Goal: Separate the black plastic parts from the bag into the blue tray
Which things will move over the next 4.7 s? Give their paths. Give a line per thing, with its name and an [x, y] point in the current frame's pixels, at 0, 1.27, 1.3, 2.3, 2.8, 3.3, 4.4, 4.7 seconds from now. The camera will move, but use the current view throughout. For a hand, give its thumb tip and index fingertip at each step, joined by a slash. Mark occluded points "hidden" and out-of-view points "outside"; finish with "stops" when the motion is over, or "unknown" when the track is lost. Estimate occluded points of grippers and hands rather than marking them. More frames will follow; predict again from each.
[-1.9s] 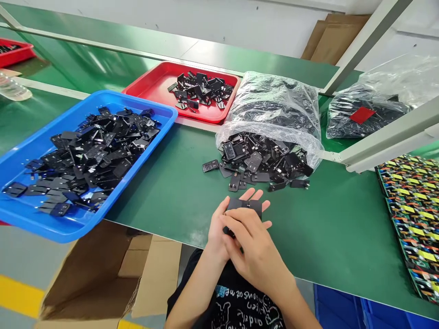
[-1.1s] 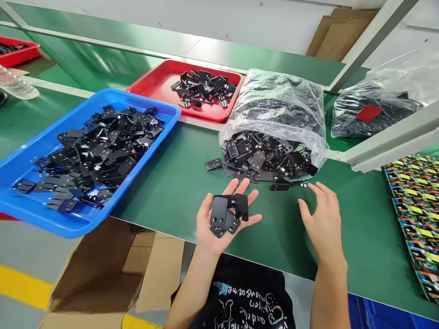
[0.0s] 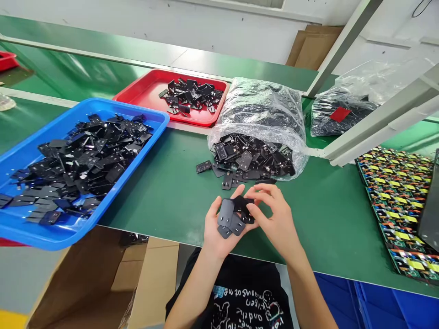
handful of black plastic parts: [233, 216] [227, 219] [227, 219] [225, 216] [212, 214] [197, 211] [219, 211] [219, 211]
left hand: [223, 198]/[241, 185] [219, 200]/[232, 187] [219, 201]/[233, 187] [214, 198]/[229, 184] [200, 197]/[211, 186] [183, 197]/[194, 184] [209, 196]/[220, 182] [213, 197]/[223, 183]
right hand: [253, 204]/[249, 200] [249, 208]/[236, 207] [245, 211]/[232, 210] [252, 204]/[251, 194] [247, 183]/[244, 174] [236, 183]/[233, 173] [239, 208]/[231, 211] [235, 215]/[220, 211]

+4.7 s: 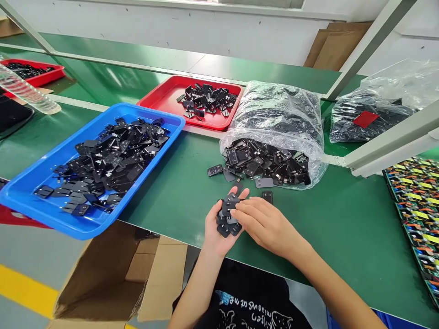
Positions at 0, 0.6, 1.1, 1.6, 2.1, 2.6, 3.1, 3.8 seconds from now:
handful of black plastic parts: [228, 216] [223, 216] [235, 222] [236, 223] [231, 220] [227, 213] [248, 220] [233, 212]
flat black plastic part: [264, 182] [264, 182] [264, 182] [264, 182] [261, 185] [257, 197] [249, 207] hidden
flat black plastic part: [268, 196] [267, 201] [242, 214] [239, 213] hidden hidden hidden hidden
left hand: [223, 201]/[234, 187] [210, 206]/[222, 193] [229, 207]/[239, 197] [225, 206]/[239, 197] [222, 202]/[232, 194] [214, 197]/[222, 189] [240, 205]/[244, 197] [221, 199]/[230, 190]
right hand: [245, 223]/[230, 217] [265, 206]/[264, 198] [250, 217]/[250, 221] [271, 191]/[266, 183] [265, 191]/[265, 187] [269, 204]/[263, 203] [266, 216]/[259, 212] [241, 229]/[232, 224]

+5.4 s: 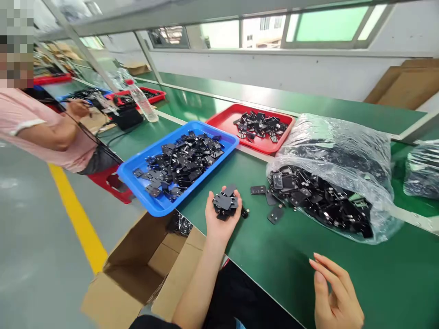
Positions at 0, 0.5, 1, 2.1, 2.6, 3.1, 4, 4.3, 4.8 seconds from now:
handful of black plastic parts: [224, 203] [154, 175] hidden hidden hidden hidden hidden hidden hidden
handful of black plastic parts: hidden hidden hidden [269, 229] [247, 224] [267, 231] [270, 230] [266, 229] [259, 224]
flat black plastic part: [244, 212] [244, 212] [240, 208] [260, 229] [239, 221] [255, 228] hidden hidden hidden
flat black plastic part: [276, 213] [276, 213] [276, 213] [275, 230] [249, 226] [264, 240] hidden hidden hidden
left hand: [213, 194]/[223, 190] [162, 167]/[156, 164] [247, 217]/[242, 195] [258, 214]/[278, 203] [237, 204]/[253, 192] [258, 212]/[273, 201] [256, 213]/[271, 202] [255, 212]/[270, 203] [247, 211]/[261, 199]

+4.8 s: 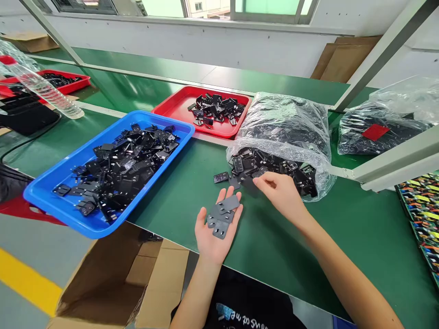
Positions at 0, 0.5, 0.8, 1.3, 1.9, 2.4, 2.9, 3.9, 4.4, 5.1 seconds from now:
handful of black plastic parts: [222, 216] [227, 216] [230, 218] [226, 216] [225, 217] [229, 219] [225, 216] [228, 222] [227, 221] [233, 222]
left hand: [207, 207]/[223, 190] [212, 206]/[227, 190] [214, 206]/[230, 191] [211, 205]/[226, 189] [208, 207]/[222, 190] [218, 206]/[232, 192] [212, 208]/[220, 191] [220, 207]/[228, 194] [214, 209]/[223, 195] [220, 209]/[231, 193]
right hand: [255, 181]/[260, 194] [265, 178]/[265, 177] [273, 173]/[271, 174] [238, 223]/[241, 228] [263, 177]/[263, 175] [232, 211]/[229, 217] [273, 186]/[272, 175] [234, 209]/[235, 213] [282, 185]/[283, 175] [249, 200]/[251, 209]

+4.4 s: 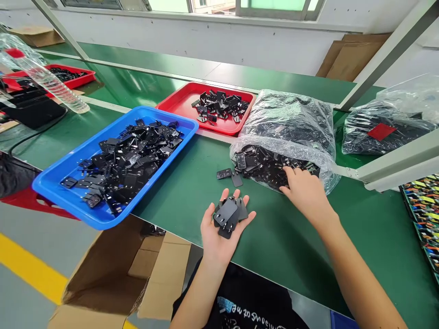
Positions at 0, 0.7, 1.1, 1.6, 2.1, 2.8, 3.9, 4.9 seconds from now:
handful of black plastic parts: [229, 216] [235, 216] [234, 217] [238, 222] [235, 217] [232, 212] [229, 216] [227, 210]
left hand: [217, 204]/[225, 190] [223, 204]/[234, 188] [223, 207]/[230, 188] [231, 214]/[242, 200] [227, 208]/[238, 189] [221, 202]/[231, 184] [214, 208]/[224, 189] unknown
right hand: [284, 182]/[285, 172] [252, 195]/[254, 203] [248, 195]/[251, 208] [245, 196]/[246, 204] [281, 175]/[277, 174] [251, 195]/[255, 204] [229, 241]/[231, 250] [226, 238]/[222, 227]

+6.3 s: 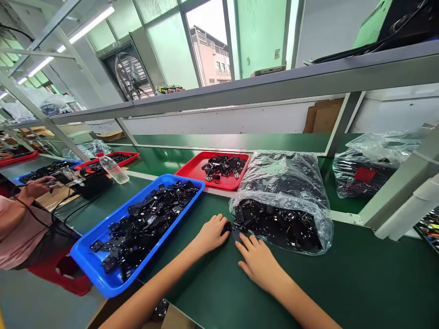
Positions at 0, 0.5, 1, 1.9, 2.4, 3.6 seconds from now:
flat black plastic part: [227, 227] [217, 255] [225, 274] [237, 277] [235, 275] [229, 269]
flat black plastic part: [237, 235] [243, 247] [243, 244] [246, 266] [244, 264] hidden
left hand: [228, 236]/[228, 229] [214, 246]/[219, 244] [223, 259]/[230, 235] [232, 255]/[251, 244] [225, 254]/[245, 244] [223, 252]/[243, 240]
right hand: [242, 255]/[239, 243] [247, 252]/[248, 250] [250, 252]/[250, 242] [274, 231]/[279, 233] [255, 260]/[248, 247] [247, 280]/[248, 276]

